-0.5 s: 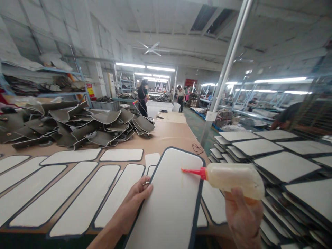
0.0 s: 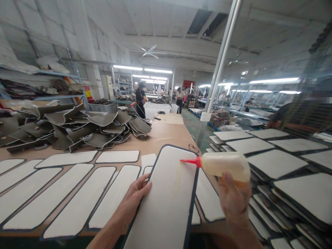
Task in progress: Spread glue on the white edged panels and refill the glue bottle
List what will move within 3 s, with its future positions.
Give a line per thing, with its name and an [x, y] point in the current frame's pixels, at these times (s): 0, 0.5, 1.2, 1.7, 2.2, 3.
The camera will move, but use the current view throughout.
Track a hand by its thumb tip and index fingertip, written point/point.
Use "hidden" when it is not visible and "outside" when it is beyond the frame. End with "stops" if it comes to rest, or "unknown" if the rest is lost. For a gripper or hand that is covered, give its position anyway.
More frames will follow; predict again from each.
white panel with dark edging: [166, 197] [159, 202] outside outside outside outside
glue squeeze bottle with red nozzle: [224, 167] [252, 172] [257, 163] [257, 167] [258, 173] [253, 161]
left hand: [154, 181]/[154, 174] [157, 181]/[160, 173] [159, 215]/[177, 202] [149, 209]/[166, 196] [150, 205]/[164, 193] [145, 207]/[160, 195]
right hand: [223, 175]/[231, 167] [263, 175]/[256, 161] [273, 169]/[245, 143] [269, 172]/[251, 151] [269, 179]/[259, 156] [263, 166]/[253, 151]

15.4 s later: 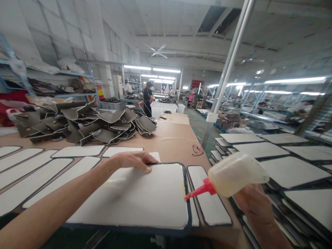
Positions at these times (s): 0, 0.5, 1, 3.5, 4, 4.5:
white panel with dark edging: [137, 196] [141, 198] [141, 199] [131, 196] stops
glue squeeze bottle with red nozzle: [244, 183] [247, 185] [249, 188] hidden [201, 163] [202, 159]
left hand: [154, 173]/[162, 175] [155, 174]/[163, 174] [153, 174]/[161, 169] [139, 163]/[142, 163] [139, 165]/[142, 165] [142, 163]/[145, 163]

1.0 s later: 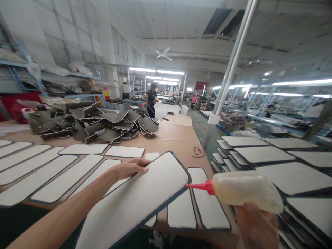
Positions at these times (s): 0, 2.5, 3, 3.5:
white panel with dark edging: [137, 196] [128, 193] stops
glue squeeze bottle with red nozzle: [244, 190] hidden [194, 163] [195, 159]
left hand: [150, 172]/[158, 168] [138, 162]/[140, 162] [137, 163]/[140, 163] [140, 162]/[143, 162]

